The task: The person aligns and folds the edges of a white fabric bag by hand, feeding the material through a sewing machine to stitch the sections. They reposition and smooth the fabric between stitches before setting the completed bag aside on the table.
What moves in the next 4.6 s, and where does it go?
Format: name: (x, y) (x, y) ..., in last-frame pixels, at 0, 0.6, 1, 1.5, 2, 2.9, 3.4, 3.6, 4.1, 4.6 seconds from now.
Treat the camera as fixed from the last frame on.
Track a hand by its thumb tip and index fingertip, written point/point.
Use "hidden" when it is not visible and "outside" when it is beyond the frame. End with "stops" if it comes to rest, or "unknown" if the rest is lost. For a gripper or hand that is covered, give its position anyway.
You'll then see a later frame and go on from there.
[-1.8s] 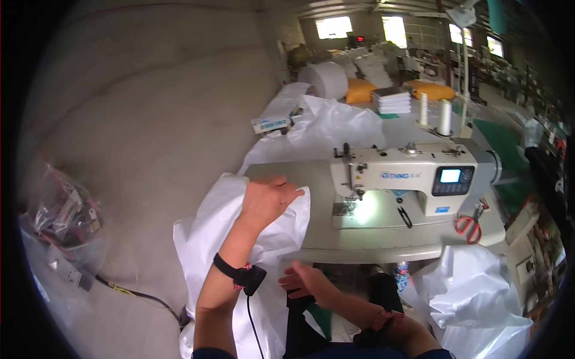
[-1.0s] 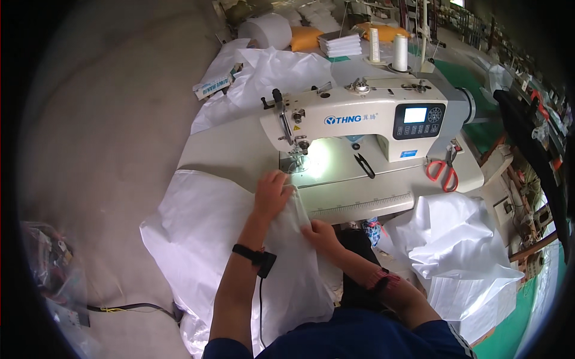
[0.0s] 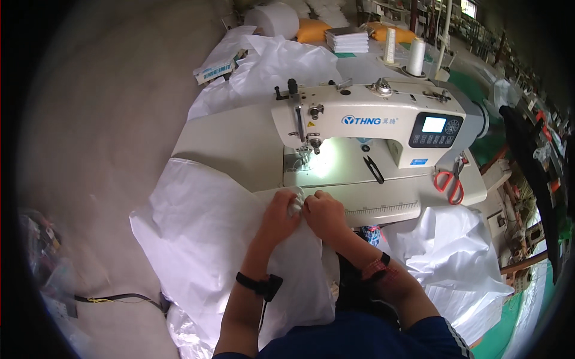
white woven fabric bag: (229, 251) (223, 250) (223, 257) (206, 272) (209, 280) (199, 282) (201, 281) (201, 280) (200, 281) (195, 279)
left hand: (296, 212)/(294, 195) (295, 207)/(295, 195) (294, 216)/(292, 210) (274, 243)/(272, 239) (204, 260)/(206, 263) (267, 266)/(264, 268) (273, 269)/(270, 270) (274, 269)/(271, 270) (273, 275)/(271, 276) (260, 273)/(257, 274)
right hand: (307, 206)/(311, 203) (329, 187)/(339, 191) (301, 226)/(308, 219) (285, 246)/(279, 229) (285, 244)/(276, 236) (281, 245)/(279, 231) (301, 193)/(302, 192) (298, 223)/(297, 219) (286, 246)/(285, 242) (298, 210)/(299, 214)

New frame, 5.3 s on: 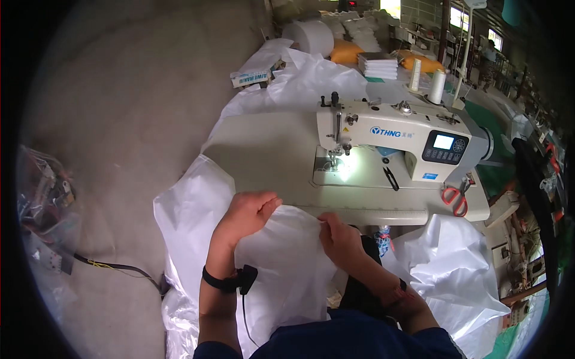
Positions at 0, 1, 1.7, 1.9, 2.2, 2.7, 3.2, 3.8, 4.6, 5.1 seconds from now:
white woven fabric bag: (241, 253) (236, 248) (237, 244) (237, 242) (245, 241) (244, 244) (229, 246) (236, 164) (251, 191) (251, 190)
left hand: (277, 205)/(273, 204) (275, 221)/(275, 213) (270, 194)/(272, 198) (267, 191)/(270, 194) (279, 192)/(280, 194) (283, 206)/(279, 210) (221, 195)/(224, 203) (277, 113)/(281, 99) (326, 174)/(320, 161) (328, 176)/(322, 161)
right hand: (323, 228)/(325, 217) (308, 212)/(299, 209) (288, 212)/(284, 218) (309, 210)/(306, 211) (336, 210)/(339, 214) (307, 211)/(311, 206) (284, 250)/(283, 244) (280, 176)/(276, 178) (334, 186)/(334, 172) (335, 194)/(339, 179)

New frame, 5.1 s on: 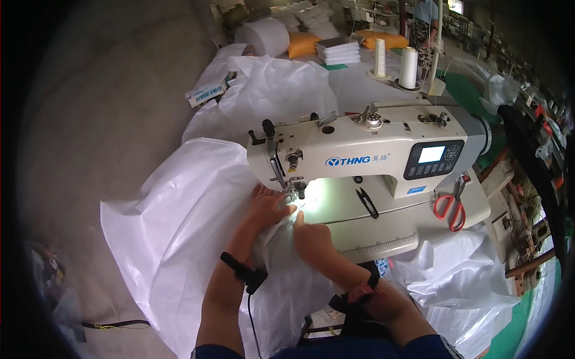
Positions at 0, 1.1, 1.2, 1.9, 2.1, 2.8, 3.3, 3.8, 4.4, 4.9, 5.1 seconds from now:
white woven fabric bag: (208, 247) (208, 248) (209, 249) (207, 248) (205, 251) (204, 250) (197, 238) (202, 252) (203, 255) (211, 251) (208, 252)
left hand: (292, 210)/(283, 191) (271, 215)/(268, 195) (270, 214)/(267, 195) (264, 218)/(258, 200) (254, 238)/(249, 219) (238, 258)/(231, 245) (224, 237)/(222, 227) (198, 240)/(197, 230) (217, 259)/(212, 249) (210, 254)/(207, 246) (244, 263)/(232, 250)
right hand: (303, 232)/(305, 213) (297, 223)/(301, 207) (297, 223)/(300, 206) (297, 221)/(302, 202) (300, 218)/(300, 206) (312, 299)/(305, 297) (283, 310)/(286, 293) (305, 317)/(301, 317) (250, 281)/(251, 283) (346, 302)/(343, 294) (312, 292)/(313, 278)

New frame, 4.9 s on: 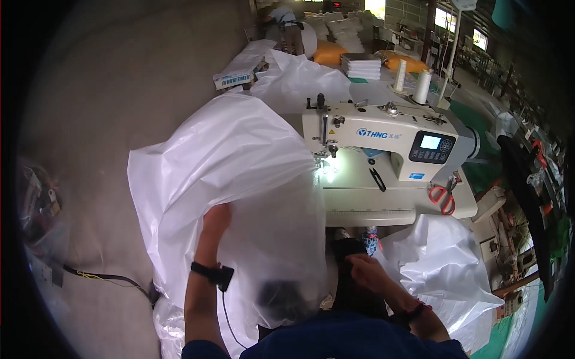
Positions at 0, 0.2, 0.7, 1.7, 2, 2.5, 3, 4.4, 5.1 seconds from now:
white woven fabric bag: (232, 205) (231, 203) (236, 198) (234, 206) (233, 208) (237, 208) (237, 216) stops
left hand: (231, 206)/(228, 200) (264, 217)/(256, 203) (229, 191)/(227, 181) (245, 222)/(241, 213) (258, 225)/(255, 222) (282, 242)/(285, 231) (320, 246)/(317, 244) (309, 184)/(317, 175) (313, 180)/(317, 176)
right hand: (350, 267)/(346, 263) (318, 256)/(319, 246) (312, 272)/(308, 275) (313, 244)/(313, 244) (311, 242)/(309, 243) (312, 245)/(309, 246) (315, 254)/(313, 256) (322, 183)/(324, 178) (322, 184)/(323, 178)

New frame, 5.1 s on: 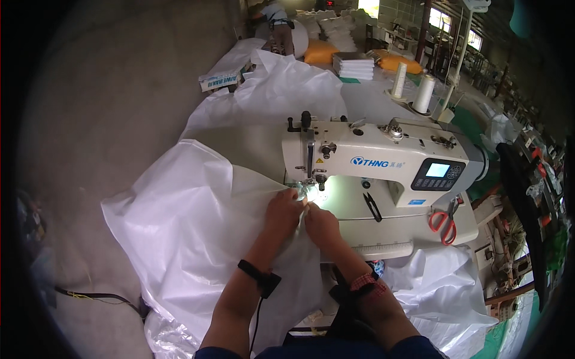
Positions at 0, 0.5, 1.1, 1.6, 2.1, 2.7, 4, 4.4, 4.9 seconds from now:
white woven fabric bag: (216, 251) (217, 252) (210, 247) (197, 212) (197, 198) (197, 257) (190, 285) (197, 270) (195, 282)
left hand: (299, 206)/(303, 202) (273, 224)/(275, 211) (270, 278)/(268, 267) (194, 262)/(182, 245) (187, 217)/(193, 209) (234, 312)/(228, 301) (216, 330)/(210, 330) (216, 327)/(211, 327) (248, 348)/(244, 342)
right hand: (309, 213)/(310, 204) (301, 224)/(308, 206) (292, 274)/(285, 276) (242, 237)/(247, 240) (232, 269)/(238, 271) (262, 323)/(274, 325) (257, 347)/(247, 343) (249, 301)/(249, 299) outside

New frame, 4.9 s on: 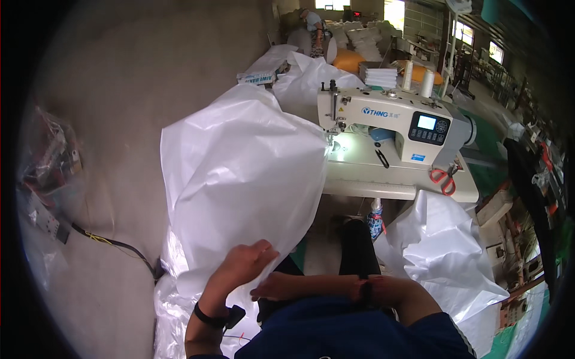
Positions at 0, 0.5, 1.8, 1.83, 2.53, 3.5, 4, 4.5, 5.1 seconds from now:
white woven fabric bag: (241, 184) (237, 185) (240, 196) (241, 194) (250, 186) (255, 168) (261, 172) (252, 171) (250, 156)
left hand: (271, 255)/(268, 251) (245, 248)/(248, 237) (291, 256)/(290, 254) (292, 258)/(290, 256) (312, 267)/(307, 269) (319, 210)/(317, 208) (268, 181)/(261, 168) (271, 171)/(265, 162) (248, 152)/(249, 151)
right hand: (255, 299)/(250, 297) (248, 260)/(248, 257) (287, 304)/(285, 298) (287, 302)/(285, 298) (326, 190)/(333, 176) (326, 192)/(333, 177) (328, 169)/(333, 157) (328, 196)/(318, 197) (279, 178)/(282, 172)

